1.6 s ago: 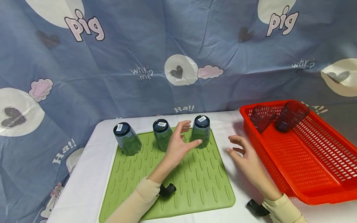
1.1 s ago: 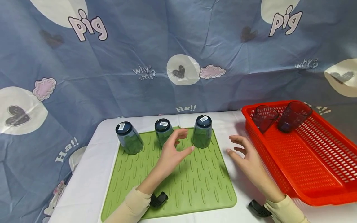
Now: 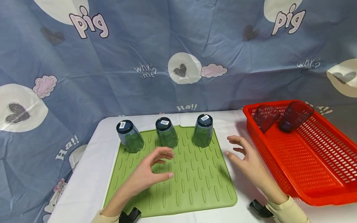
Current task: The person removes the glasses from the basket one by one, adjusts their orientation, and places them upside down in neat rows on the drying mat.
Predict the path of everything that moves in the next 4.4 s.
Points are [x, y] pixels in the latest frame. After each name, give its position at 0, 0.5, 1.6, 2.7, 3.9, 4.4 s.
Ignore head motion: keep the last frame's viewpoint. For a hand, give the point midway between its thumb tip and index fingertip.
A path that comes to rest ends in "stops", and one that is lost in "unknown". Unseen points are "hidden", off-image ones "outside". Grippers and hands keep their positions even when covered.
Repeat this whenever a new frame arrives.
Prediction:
left hand: [169, 162] [163, 163] [163, 165] [165, 169] stops
right hand: [223, 145] [221, 147] [225, 150] [250, 137] [272, 114] [272, 111]

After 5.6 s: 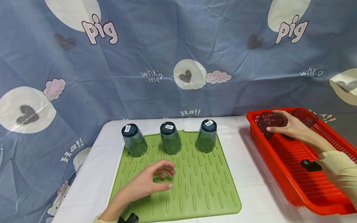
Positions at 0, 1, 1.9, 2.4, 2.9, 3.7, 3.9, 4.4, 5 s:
dark blue translucent glass: [269, 124] [270, 124] [276, 123] [280, 122] [281, 120] [288, 116] [288, 115] [289, 114] [281, 117]
right hand: [266, 120] [266, 120] [275, 116] [280, 116] [281, 114] [292, 109] [293, 109] [295, 109] [290, 113]

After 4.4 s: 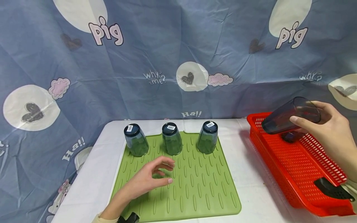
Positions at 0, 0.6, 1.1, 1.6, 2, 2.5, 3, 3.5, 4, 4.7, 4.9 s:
dark blue translucent glass: [289, 116] [282, 118] [272, 124] [265, 129] [258, 132] [249, 135] [241, 138] [230, 144] [220, 150] [206, 160] [203, 162]
left hand: [170, 171] [170, 171] [169, 171] [169, 170] [168, 169] [168, 167] [169, 167] [174, 164] [177, 163] [180, 166] [181, 167]
right hand: [295, 112] [290, 116] [285, 122] [280, 127] [274, 130] [264, 132] [254, 135] [243, 140] [233, 146] [219, 156] [216, 158]

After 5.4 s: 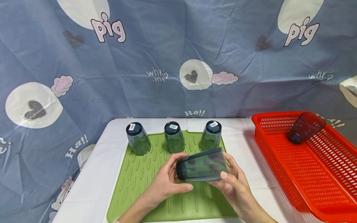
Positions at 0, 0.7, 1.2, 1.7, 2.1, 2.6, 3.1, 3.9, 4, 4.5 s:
dark blue translucent glass: [201, 166] [199, 169] [199, 168] [199, 167] [197, 166] [194, 163] [191, 160] [186, 160] [186, 161] [181, 164]
left hand: [186, 169] [184, 169] [184, 170] [182, 169] [181, 168] [178, 165] [174, 162] [168, 160] [168, 161] [166, 163]
right hand: [214, 163] [211, 165] [213, 164] [211, 165] [212, 163] [220, 158] [234, 148] [236, 145] stops

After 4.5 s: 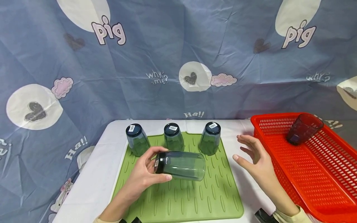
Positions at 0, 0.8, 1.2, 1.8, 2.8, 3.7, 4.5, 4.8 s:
dark blue translucent glass: [180, 165] [177, 165] [174, 165] [167, 162] [156, 163] [144, 164] [137, 162] [134, 162]
left hand: [165, 164] [162, 162] [159, 161] [152, 156] [147, 156] [139, 156] [132, 152] [130, 153]

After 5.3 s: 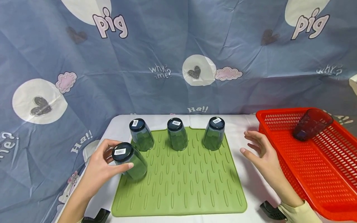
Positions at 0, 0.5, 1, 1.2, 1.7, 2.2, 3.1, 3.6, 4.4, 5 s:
dark blue translucent glass: [130, 161] [130, 169] [133, 173] stops
left hand: [124, 154] [125, 162] [129, 166] [128, 166] [126, 164] [125, 163] [129, 151] [147, 152] [171, 158] [180, 168]

